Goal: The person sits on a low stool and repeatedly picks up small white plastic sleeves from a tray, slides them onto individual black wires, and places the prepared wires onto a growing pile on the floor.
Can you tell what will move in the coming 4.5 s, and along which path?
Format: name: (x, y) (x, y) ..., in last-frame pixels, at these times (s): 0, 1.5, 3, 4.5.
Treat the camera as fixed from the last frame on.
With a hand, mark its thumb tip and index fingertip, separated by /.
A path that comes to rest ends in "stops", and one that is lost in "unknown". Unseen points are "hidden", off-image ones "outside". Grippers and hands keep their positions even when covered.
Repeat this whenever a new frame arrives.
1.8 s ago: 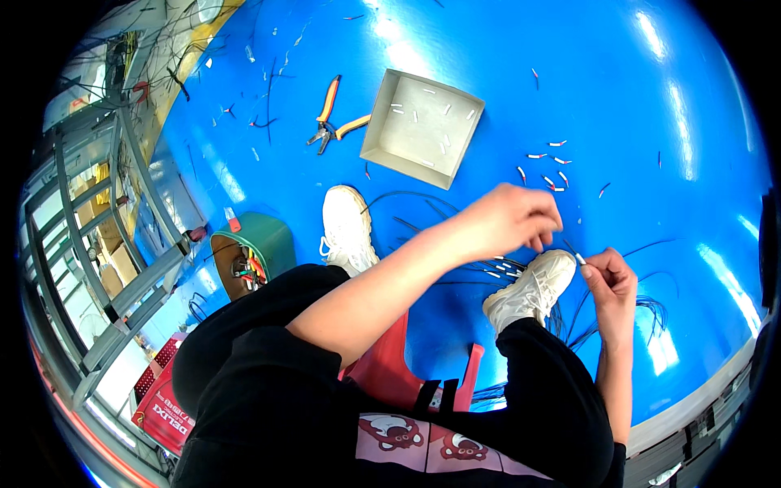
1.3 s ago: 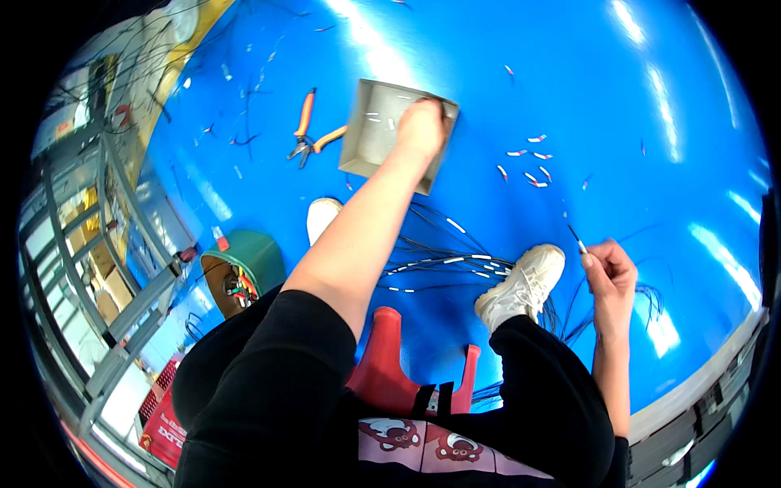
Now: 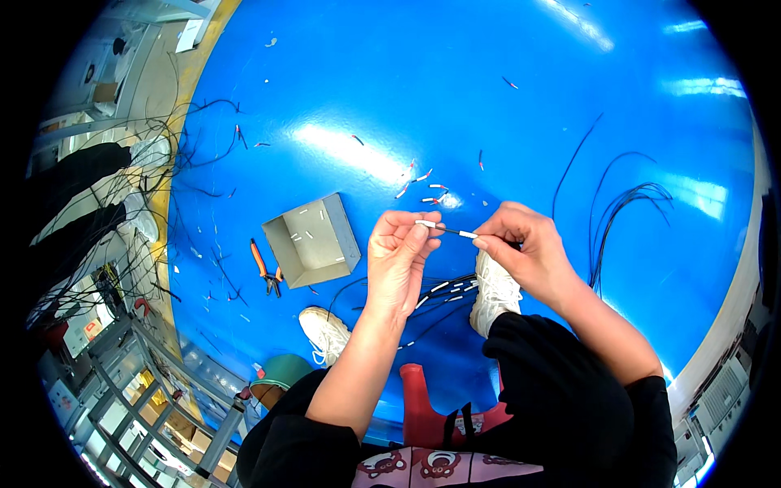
black wire: (503, 242) (491, 248) (438, 277) hidden
black wire: (558, 189) (558, 189) (558, 189) (523, 246)
white plastic sleeve: (467, 234) (464, 242) (404, 275) hidden
white plastic sleeve: (426, 224) (447, 237) (395, 275) hidden
left hand: (421, 225)/(416, 219) (436, 233)/(439, 231) (358, 288)/(362, 279) (376, 161)/(377, 158)
right hand: (480, 243)/(483, 243) (472, 251)/(476, 248) (530, 257)/(527, 258) (512, 196)/(503, 194)

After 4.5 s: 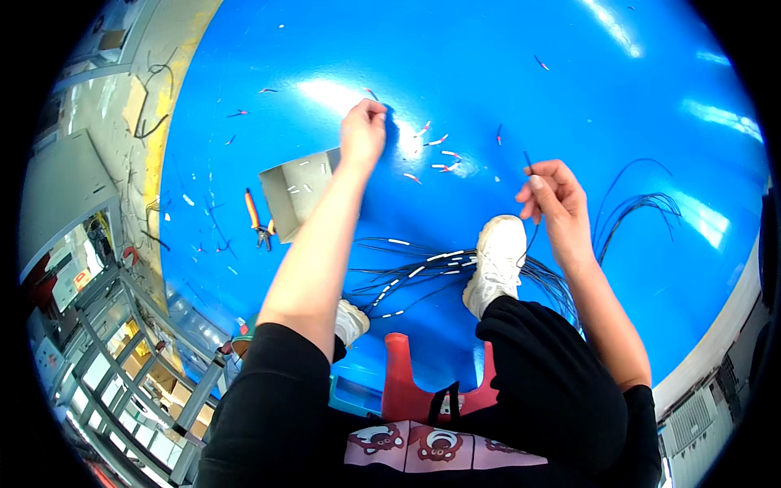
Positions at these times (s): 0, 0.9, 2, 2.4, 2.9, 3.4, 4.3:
black wire: (535, 232) (542, 250) (551, 238) (545, 237) (555, 220) (535, 203) (533, 209)
white plastic sleeve: hidden (495, 182) (482, 169) (430, 142) (446, 166) (452, 178) (479, 190)
red-tipped wire offcut: hidden (496, 179) (486, 172) (518, 170) (498, 116) stops
left hand: (394, 118)/(395, 115) (492, 191)/(492, 179) (476, 167)/(480, 163) (413, 134)/(422, 134) (435, 168)/(435, 162) (440, 178)/(439, 172) (470, 189)/(469, 184)
right hand: (536, 178)/(527, 174) (509, 181)/(511, 189) (505, 178)/(515, 189) (529, 169)/(533, 182) (526, 174)/(526, 177) (504, 194)/(509, 197) (507, 202)/(507, 199)

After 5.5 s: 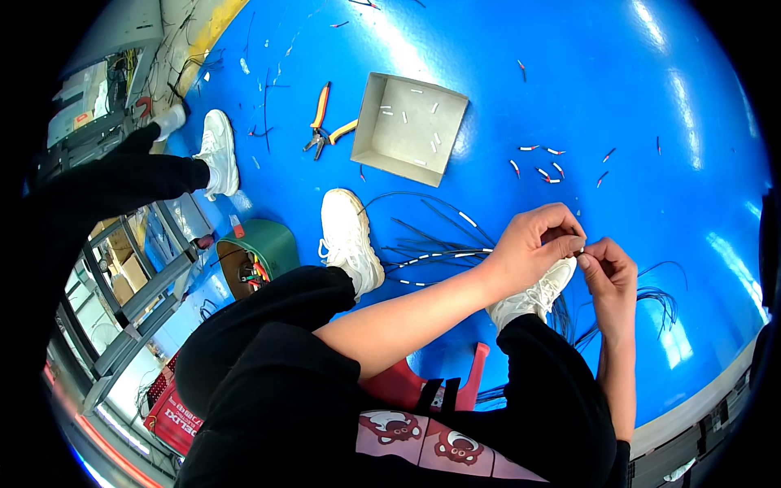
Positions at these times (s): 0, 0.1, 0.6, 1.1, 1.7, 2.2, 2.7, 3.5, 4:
black wire: (604, 274) (604, 271) (612, 260) (610, 260) (606, 258) (606, 256) (607, 259) (607, 261) (604, 265)
white plastic sleeve: (577, 249) (578, 247) (589, 234) (591, 228) (591, 229) (590, 229) (591, 230) (588, 232) (589, 242)
white plastic sleeve: hidden hidden hidden (467, 130) (566, 196) (571, 199) (572, 201) (579, 220) (580, 230)
left hand: (579, 240)/(578, 238) (574, 229)/(575, 234) (409, 156)/(411, 154) (467, 135)/(469, 127) (561, 189)/(563, 185) (566, 192)/(569, 187) (567, 194)/(568, 189) (576, 214)/(576, 206) (570, 222)/(572, 218)
right hand: (581, 255)/(582, 256) (580, 254)/(581, 255) (590, 248)/(594, 250) (594, 243)/(595, 250) (596, 241)/(596, 250) (594, 244)/(596, 252) (595, 247)/(597, 255) (593, 249)/(595, 257) (594, 253)/(589, 251)

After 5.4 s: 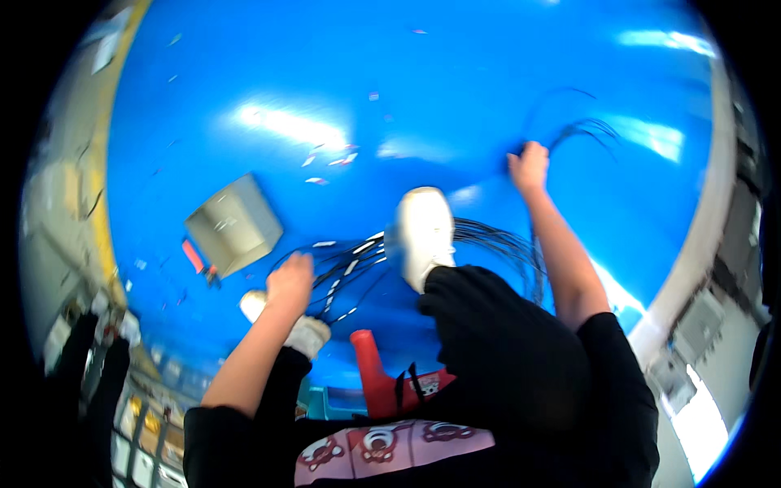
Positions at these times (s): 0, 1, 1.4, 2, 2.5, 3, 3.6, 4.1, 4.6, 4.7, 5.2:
black wire: (527, 146) (418, 159) (453, 161) (438, 190) (429, 193) (427, 191) (499, 265) (529, 460) outside outside (503, 484)
white plastic sleeve: hidden hidden hidden (371, 151) (375, 173) (337, 185) (299, 287) (408, 437) (439, 468) (435, 453) (437, 471)
red-tipped wire offcut: hidden hidden hidden (387, 151) (391, 166) (388, 152) (398, 118) (406, 93) stops
left hand: (313, 280)/(307, 269) (450, 196)/(457, 187) (312, 147)/(311, 142) (365, 159)/(359, 153) (383, 176)/(377, 171) (337, 185)/(329, 181) (314, 297)/(310, 262) (418, 444)/(416, 426) (445, 472)/(446, 459) (437, 457)/(438, 449) (440, 480)/(439, 463)
right hand: (514, 154)/(523, 149) (400, 129)/(389, 110) (446, 115)/(431, 111) (411, 145)/(410, 143) (391, 165)/(395, 171) (404, 146)/(409, 150) (429, 208)/(398, 170) (482, 410)/(460, 403) (499, 443)/(489, 445) (497, 455)/(495, 456) (478, 459)/(498, 450)

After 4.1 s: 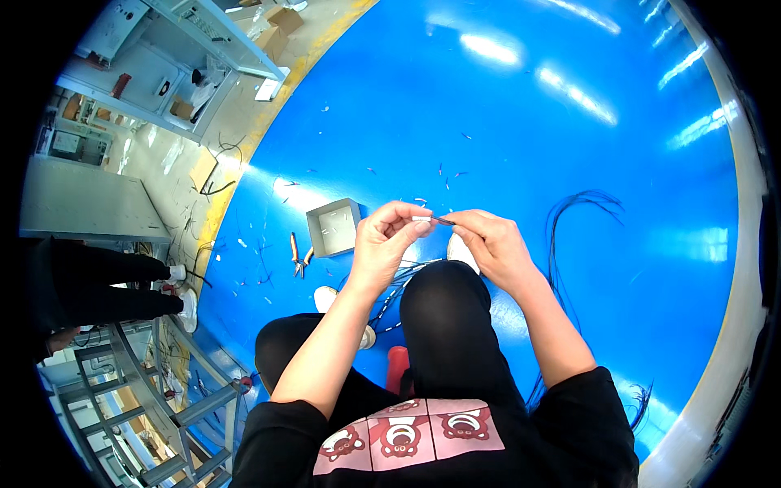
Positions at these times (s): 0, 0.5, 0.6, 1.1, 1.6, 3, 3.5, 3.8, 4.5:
black wire: (482, 235) (494, 256) (492, 258) (473, 254) (471, 227) (470, 219) (429, 195) (440, 197) (441, 198)
white plastic sleeve: (422, 218) (433, 238) (433, 244) (432, 246) (452, 210) (463, 200) (412, 195) (423, 196) (419, 195)
white plastic sleeve: hidden hidden hidden hidden hidden hidden (380, 196) (398, 187) (409, 188)
left hand: (425, 222)/(427, 213) (436, 244)/(437, 234) (434, 248)/(435, 238) (432, 243)/(433, 232) (447, 207)/(448, 210) (332, 238)/(330, 233) (381, 200)/(380, 200) (402, 194)/(404, 191) (409, 196)/(412, 194)
right hand: (460, 228)/(448, 218) (471, 251)/(462, 238) (469, 255)/(464, 241) (456, 249)/(466, 238) (453, 213)/(457, 217) (462, 200)/(466, 203) (414, 198)/(419, 201) (425, 198)/(429, 201) (425, 198)/(430, 198)

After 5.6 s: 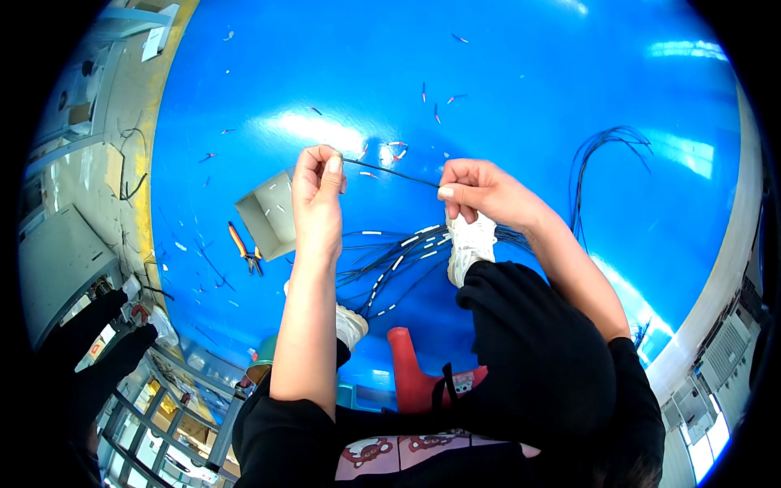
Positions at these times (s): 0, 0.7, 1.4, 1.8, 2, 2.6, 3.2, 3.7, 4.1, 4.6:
black wire: (427, 183) (435, 209) hidden hidden hidden hidden hidden hidden hidden hidden
black wire: hidden (574, 197) (547, 164) (453, 195) (473, 183) (483, 167) (497, 175) (565, 257) (491, 466) (454, 468)
white plastic sleeve: (336, 159) (374, 231) (370, 232) (370, 232) (370, 232) (370, 232) (370, 232) hidden hidden hidden
white plastic sleeve: hidden hidden hidden hidden hidden (420, 145) (384, 157) (336, 354) (373, 403) (344, 388)
red-tipped wire offcut: hidden hidden hidden hidden hidden (427, 143) (467, 145) (511, 148) hidden hidden
left hand: (338, 156)/(342, 156) (327, 259)/(334, 255) (446, 221)/(445, 213) (447, 171)/(461, 180) (485, 189)/(492, 195) (416, 148)/(413, 145) (389, 163)/(385, 161) (344, 362)/(329, 350) (370, 414)/(361, 393) (342, 404)/(333, 370)
right hand: (440, 190)/(446, 199) (500, 218)/(495, 202) (534, 170)/(534, 173) (476, 179)/(466, 169) (457, 149)/(444, 149) (460, 143)/(456, 145) (466, 144)/(465, 157) (522, 217)/(483, 206) (455, 403)/(437, 382) (426, 371)/(422, 357)

